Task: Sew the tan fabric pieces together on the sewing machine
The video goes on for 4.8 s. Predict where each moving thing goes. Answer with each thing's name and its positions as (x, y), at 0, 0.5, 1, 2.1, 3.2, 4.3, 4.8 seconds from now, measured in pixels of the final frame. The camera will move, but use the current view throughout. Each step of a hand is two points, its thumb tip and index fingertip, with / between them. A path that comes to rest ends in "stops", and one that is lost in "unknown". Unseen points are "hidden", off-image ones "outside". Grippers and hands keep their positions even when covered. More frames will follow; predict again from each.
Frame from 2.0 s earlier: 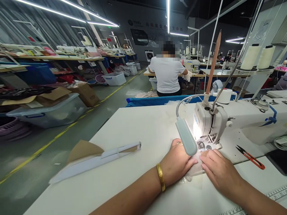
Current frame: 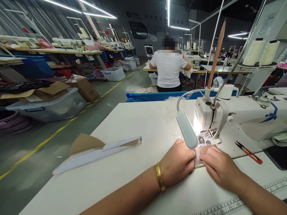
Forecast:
left hand: (191, 158)/(190, 166) (192, 157)/(194, 164) (196, 157)/(195, 165) (197, 156)/(198, 162) (196, 153)/(198, 159) (195, 154)/(199, 161) (195, 154)/(196, 161)
right hand: (208, 160)/(200, 164) (208, 163)/(201, 167) (208, 165)/(203, 172) (208, 162)/(199, 165) (207, 160)/(200, 164) (208, 157)/(200, 159) (208, 158)/(201, 162)

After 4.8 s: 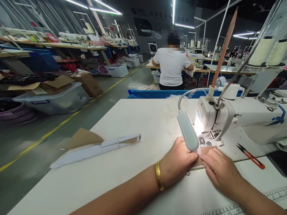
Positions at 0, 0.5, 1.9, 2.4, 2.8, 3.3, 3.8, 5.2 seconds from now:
sheer pale mesh fabric: (199, 153) (199, 152) hidden hidden hidden (156, 162) (158, 167) (146, 165)
folded white and brown paper pattern: (93, 147) (93, 147) (93, 147) (93, 147) (93, 147) (93, 147) (93, 147) (134, 131)
right hand: (209, 161)/(201, 163) (207, 160)/(198, 159) (207, 154)/(204, 149) (208, 155)/(204, 150) (207, 156)/(204, 151) (208, 155)/(204, 152) (195, 170)/(191, 169) (166, 165)/(169, 168)

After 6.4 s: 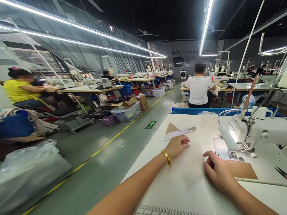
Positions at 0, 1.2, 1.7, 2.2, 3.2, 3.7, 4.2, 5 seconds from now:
sheer pale mesh fabric: (196, 158) (195, 155) (195, 154) (236, 176) (239, 171) (247, 175) (238, 164) (227, 165)
left hand: (189, 145)/(189, 144) (189, 143)/(191, 147) (196, 159)/(195, 154) (224, 184)/(221, 191) (226, 159)/(225, 168) (245, 185)/(241, 181) (228, 174)/(228, 173) (223, 160)/(219, 158)
right hand: (205, 163)/(203, 159) (202, 149)/(201, 144) (197, 157)/(198, 158) unknown

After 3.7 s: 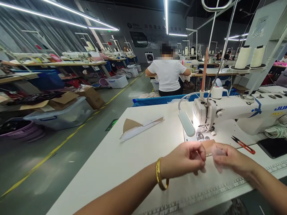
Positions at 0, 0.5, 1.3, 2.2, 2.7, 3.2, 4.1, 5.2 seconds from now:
sheer pale mesh fabric: (209, 156) (204, 147) (194, 150) (195, 150) (194, 150) (195, 151) (196, 149) (198, 151)
left hand: (206, 167)/(203, 164) (195, 159)/(195, 158) (190, 147)/(185, 146) (190, 147)/(186, 148) (191, 146)/(188, 146) (190, 144)/(196, 149) (197, 150)/(202, 152) (197, 156)/(197, 154)
right hand: (212, 160)/(215, 161) (209, 150)/(210, 150) (207, 176)/(208, 184) (206, 166)/(208, 169) (210, 179)/(210, 181) (206, 174)/(208, 182) (207, 173)/(209, 181) (205, 159)/(201, 160)

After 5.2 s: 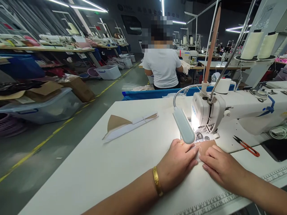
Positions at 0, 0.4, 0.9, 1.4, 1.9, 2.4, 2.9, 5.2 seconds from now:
left hand: (196, 160)/(196, 157) (194, 148)/(193, 146) (193, 148)/(193, 146) (194, 149)/(194, 147) (193, 153)/(195, 154) (193, 156)/(196, 159) (194, 154)/(195, 157) (195, 150)/(195, 158)
right hand: (205, 164)/(200, 164) (203, 153)/(197, 153) (203, 153)/(196, 152) (203, 153)/(196, 153) (203, 152)/(199, 156) (204, 153)/(197, 155) (204, 152)/(198, 155) (208, 160)/(200, 164)

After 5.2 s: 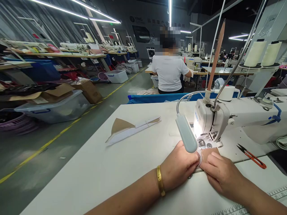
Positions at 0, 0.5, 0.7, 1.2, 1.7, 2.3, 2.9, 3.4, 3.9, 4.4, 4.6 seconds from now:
sheer pale mesh fabric: (200, 157) (200, 157) (200, 156) (200, 156) (200, 155) (199, 155) (198, 151) (198, 148) (187, 141) (168, 132) (161, 157)
right hand: (210, 169)/(202, 173) (210, 167)/(201, 170) (209, 164)/(200, 168) (210, 165)/(201, 166) (210, 166)/(203, 170) (210, 164)/(205, 170) (207, 157)/(199, 156) (209, 152)/(204, 144) (208, 155)/(205, 150) (210, 158)/(206, 154) (209, 158)/(205, 156)

